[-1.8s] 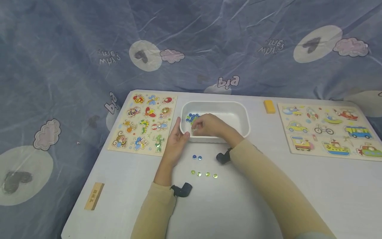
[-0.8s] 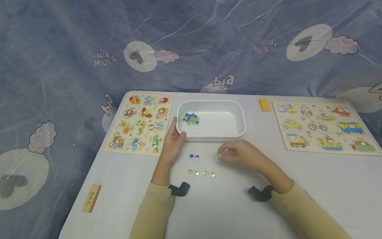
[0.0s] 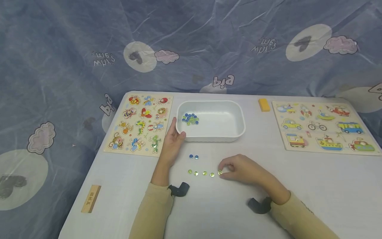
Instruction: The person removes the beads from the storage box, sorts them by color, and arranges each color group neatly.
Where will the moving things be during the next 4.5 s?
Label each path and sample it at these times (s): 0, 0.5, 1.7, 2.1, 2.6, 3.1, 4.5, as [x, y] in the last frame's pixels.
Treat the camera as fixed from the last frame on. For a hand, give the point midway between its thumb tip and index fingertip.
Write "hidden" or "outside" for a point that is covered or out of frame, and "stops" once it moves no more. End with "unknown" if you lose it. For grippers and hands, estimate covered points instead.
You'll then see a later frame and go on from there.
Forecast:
right hand: [224, 175] [225, 164] [202, 133] [197, 135] [191, 137] [195, 136] [200, 123]

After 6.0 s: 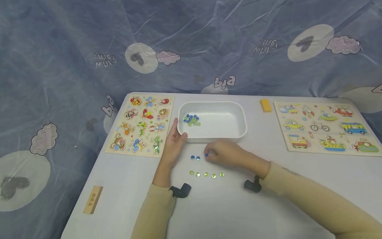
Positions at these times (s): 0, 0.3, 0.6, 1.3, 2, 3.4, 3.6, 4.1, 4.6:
green glass bead: hidden hidden hidden hidden hidden [220, 144] [224, 159] [230, 173] [230, 174]
right hand: [210, 157] [207, 159] [206, 159] [208, 156] [205, 125] [224, 146] [227, 162] [234, 176] [234, 178]

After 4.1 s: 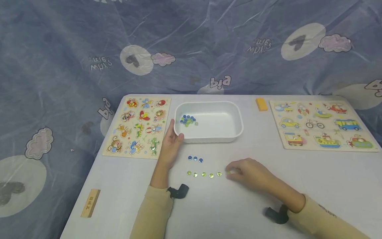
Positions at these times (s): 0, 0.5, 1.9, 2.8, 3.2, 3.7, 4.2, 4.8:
green glass bead: hidden hidden hidden [195, 123] [196, 122] [214, 127] [234, 157] [237, 172]
right hand: [231, 175] [231, 177] [211, 123] [199, 123] [201, 122] [218, 130] [238, 160] [240, 175]

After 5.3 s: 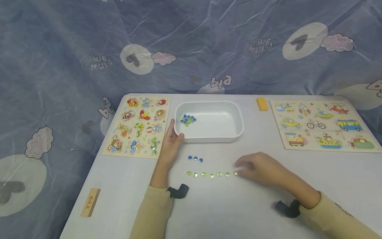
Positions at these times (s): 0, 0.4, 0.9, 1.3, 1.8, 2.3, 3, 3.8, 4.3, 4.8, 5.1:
blue glass bead: hidden [194, 119] [194, 119] [194, 119] [194, 119] [195, 119] [210, 142] [207, 158] stops
right hand: [241, 171] [233, 141] [208, 120] [201, 118] [199, 119] [199, 117] [214, 144] [210, 160] [211, 155] [211, 128] [206, 121]

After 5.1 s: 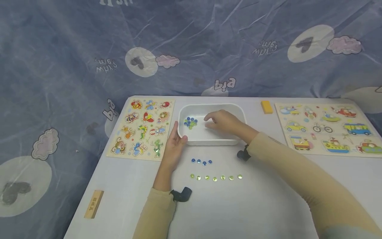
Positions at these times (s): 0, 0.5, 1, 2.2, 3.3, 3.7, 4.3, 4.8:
blue glass bead: [196, 121] [196, 121] [196, 120] [218, 155] [215, 161] stops
right hand: [209, 123] [201, 121] [200, 120] [222, 157] [218, 144] [210, 133] [203, 139] [210, 141]

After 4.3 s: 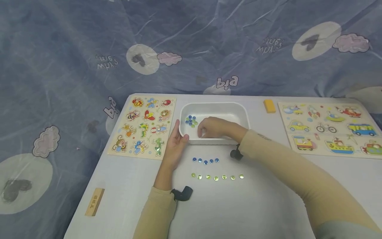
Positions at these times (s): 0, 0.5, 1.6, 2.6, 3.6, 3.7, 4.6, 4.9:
green glass bead: [207, 137] [207, 137] [235, 146] [252, 177] stops
right hand: [205, 139] [212, 140] [239, 148] [257, 180] [211, 135] [207, 136] [196, 131] [198, 125]

